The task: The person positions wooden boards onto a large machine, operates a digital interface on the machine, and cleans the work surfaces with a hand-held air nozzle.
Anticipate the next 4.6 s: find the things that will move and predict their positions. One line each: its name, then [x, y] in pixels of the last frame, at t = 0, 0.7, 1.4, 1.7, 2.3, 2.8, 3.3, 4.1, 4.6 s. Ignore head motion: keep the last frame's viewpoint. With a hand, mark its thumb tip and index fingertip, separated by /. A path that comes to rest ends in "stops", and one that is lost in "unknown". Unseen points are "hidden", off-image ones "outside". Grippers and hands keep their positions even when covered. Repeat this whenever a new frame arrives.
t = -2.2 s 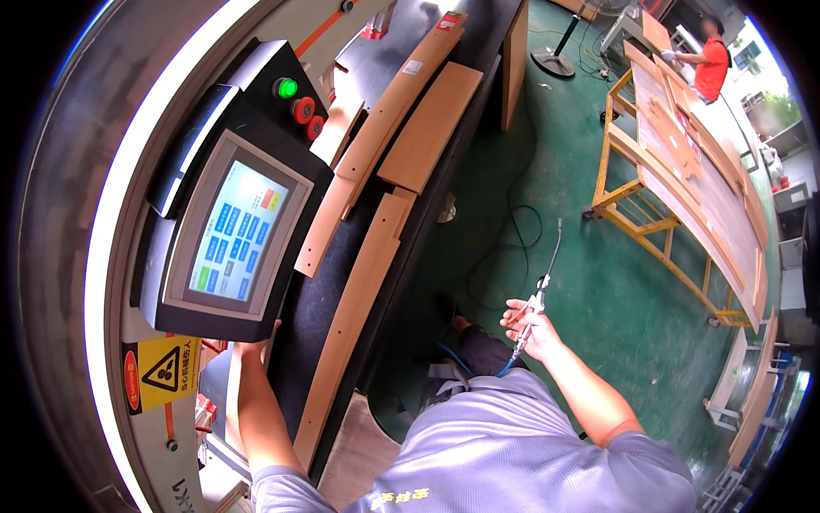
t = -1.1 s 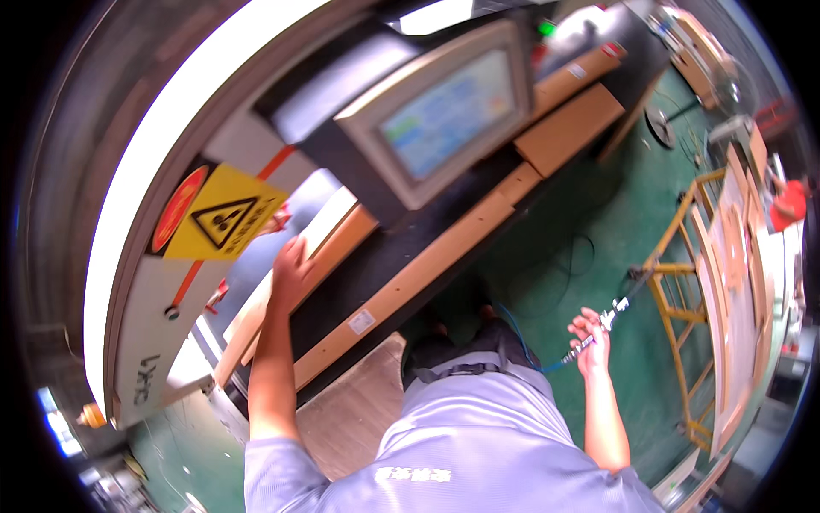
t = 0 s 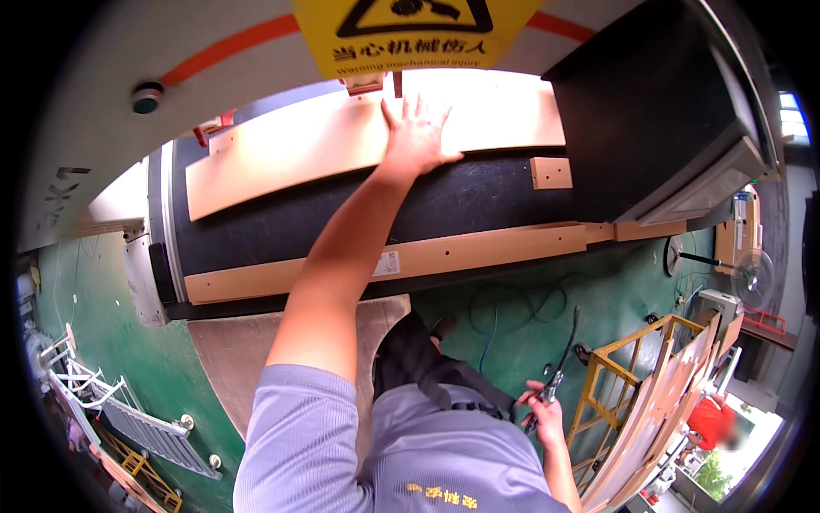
air blow gun with orange trigger: [553, 382] [513, 398] [615, 329] [618, 309] [629, 307] [634, 315] [512, 376] [514, 393] [534, 425]
long wide wooden board: [410, 126] [401, 81] [384, 100] [428, 93] stops
narrow drilled wooden strip: [365, 97] [404, 57] hidden hidden hidden hidden [427, 63] stops
left hand: [457, 155]/[447, 101] [438, 103]/[424, 56] [414, 101]/[419, 82] [439, 154]/[436, 142] [201, 121]/[144, 117] [241, 123]/[171, 85] [278, 172]/[243, 133] [363, 255]/[365, 218] [363, 255]/[364, 220]
right hand: [530, 399]/[529, 384] [518, 407]/[507, 400] [624, 377]/[598, 333] [619, 351]/[607, 316] [625, 350]/[606, 316] [629, 348]/[602, 334] [518, 392]/[502, 394] [515, 411]/[504, 404] [536, 436]/[524, 445]

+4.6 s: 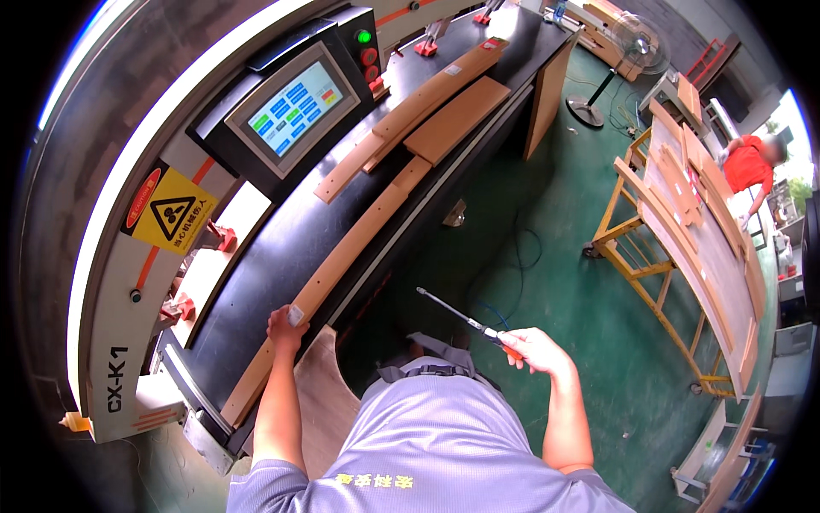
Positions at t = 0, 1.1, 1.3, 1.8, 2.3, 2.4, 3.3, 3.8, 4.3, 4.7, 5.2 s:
air blow gun with orange trigger: [491, 333] [550, 263] [562, 197] [561, 47] [475, 1] [475, 0] outside outside outside outside [468, 28]
short wide wooden panel: [457, 118] [467, 112] [487, 107] [536, 24] outside outside outside outside stops
very long pale wooden board: [173, 96] [173, 96] [173, 96] [173, 96] outside outside outside outside outside stops
left hand: [306, 327]/[288, 307] [447, 160]/[427, 126] [468, 150]/[447, 131] [523, 65]/[510, 23] [355, 11]/outside [357, 4]/outside outside outside outside outside outside
right hand: [501, 339]/[507, 357] [547, 302]/[542, 297] [555, 212]/[548, 206] [539, 50]/[537, 55] [461, 3]/[464, 10] [457, 2]/[461, 7] outside/[408, 0] outside outside outside [478, 40]/[465, 24]

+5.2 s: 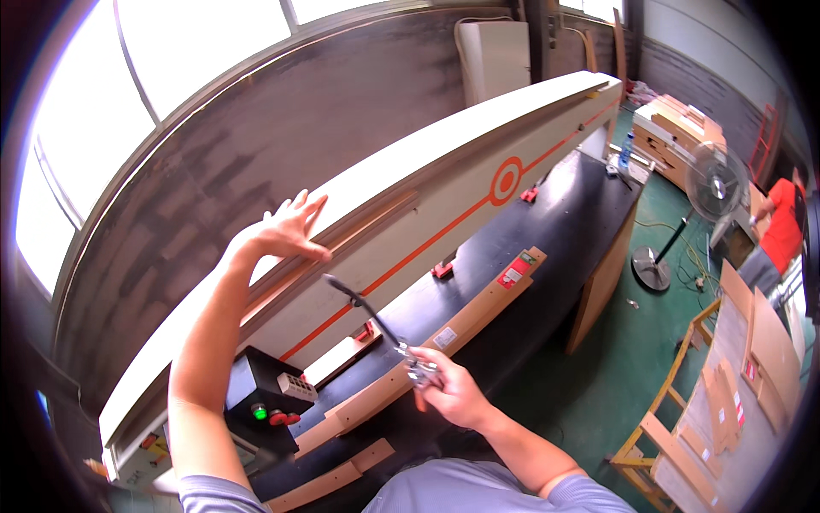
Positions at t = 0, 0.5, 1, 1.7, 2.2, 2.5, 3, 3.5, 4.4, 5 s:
air blow gun with orange trigger: [413, 362] [457, 341] [470, 345] [466, 398] [424, 492] outside outside outside outside outside
long wide wooden board: [333, 363] [333, 363] [333, 363] [333, 363] [333, 363] [333, 363] [333, 363] [333, 363] [260, 433] [328, 396]
very long pale wooden board: [327, 203] [291, 233] [266, 257] [252, 262] stops
left hand: [326, 264]/[321, 197] [312, 275]/[299, 216] [329, 273]/[324, 215] [213, 269]/[203, 258] [157, 343]/[154, 337] [156, 353]/[157, 347] [299, 512]/[305, 494] [298, 499]/[297, 489] [282, 435]/[269, 406] [333, 480]/[326, 456]
right hand: [422, 387]/[409, 354] [462, 366]/[449, 338] [473, 369]/[459, 349] [470, 420]/[453, 396] [428, 490]/[417, 498] outside outside outside outside outside

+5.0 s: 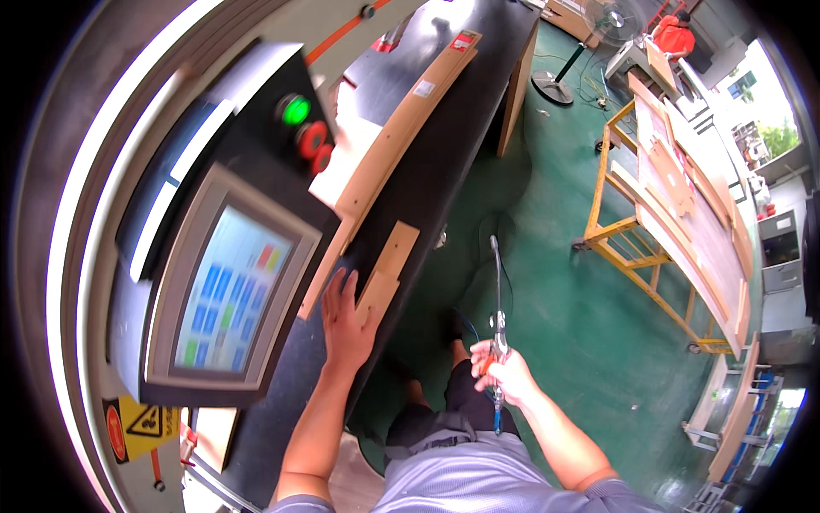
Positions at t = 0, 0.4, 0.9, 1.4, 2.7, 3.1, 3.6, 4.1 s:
air blow gun with orange trigger: [498, 336] [417, 198] [408, 169] [502, 143] [434, 428] [474, 422] [398, 437] [466, 344]
long wide wooden board: [327, 192] [327, 192] [327, 192] [328, 176] [286, 323] stops
narrow drilled wooden strip: hidden hidden hidden hidden hidden [221, 328] [238, 345] [296, 330]
stack of wooden strips with red label: [391, 144] [403, 120] [435, 97] [457, 103] stops
left hand: [373, 305]/[350, 272] [358, 163]/[341, 188] [394, 138]/[386, 153] [415, 132]/[387, 118] [245, 317]/[216, 314] [242, 314]/[218, 307] [251, 343]/[233, 328] [282, 422]/[264, 408]
right hand: [485, 369]/[472, 349] [404, 212]/[398, 188] [388, 182]/[389, 166] [490, 153]/[479, 143] [444, 447]/[444, 427] [479, 437]/[485, 417] [413, 452]/[407, 435] [484, 362]/[476, 365]

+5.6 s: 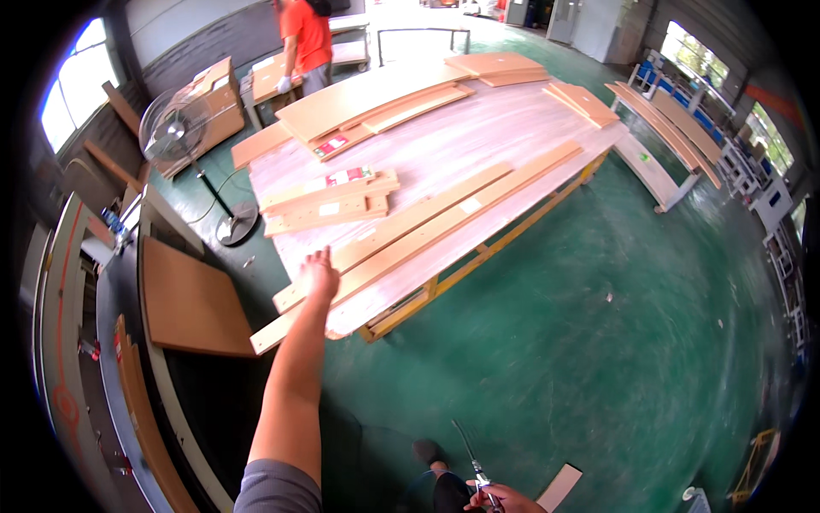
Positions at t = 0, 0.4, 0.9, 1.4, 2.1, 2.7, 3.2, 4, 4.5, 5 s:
air blow gun with orange trigger: [483, 484] [410, 510] outside outside outside outside outside outside outside outside
left hand: [335, 270]/[327, 251] outside outside outside outside outside outside unknown
right hand: [488, 485]/[474, 495] [416, 512]/[414, 512] outside outside outside outside outside outside outside outside

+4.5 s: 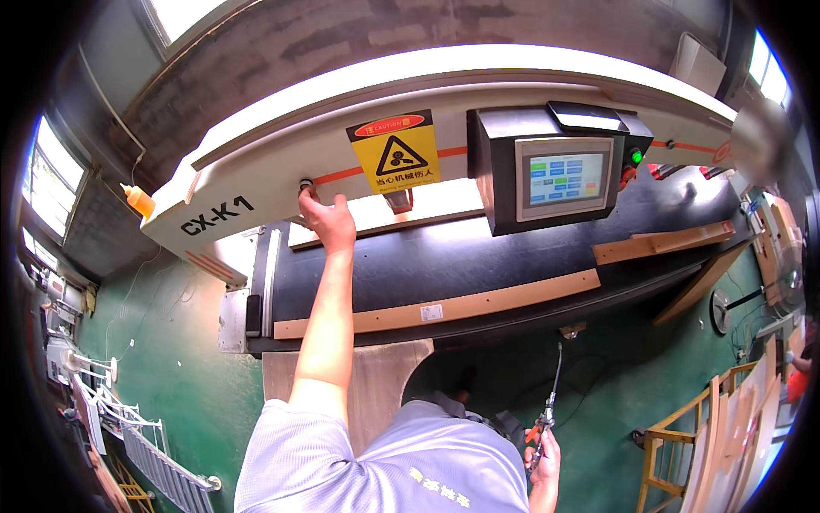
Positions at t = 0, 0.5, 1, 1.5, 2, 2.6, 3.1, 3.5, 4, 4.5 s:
air blow gun with orange trigger: [546, 418] [529, 399] [445, 401] [502, 400] [633, 409] [643, 390] [527, 395] [502, 397] [499, 400] [522, 388]
left hand: [337, 197]/[311, 188] [416, 321]/[396, 294] stops
right hand: [548, 432]/[538, 426] [539, 416]/[527, 410] [470, 416]/[465, 398] [518, 416]/[518, 402] [628, 427]/[636, 417] [640, 413]/[641, 405] [533, 417]/[522, 423] [506, 415]/[506, 411] [504, 417]/[507, 413] [525, 412]/[519, 410]

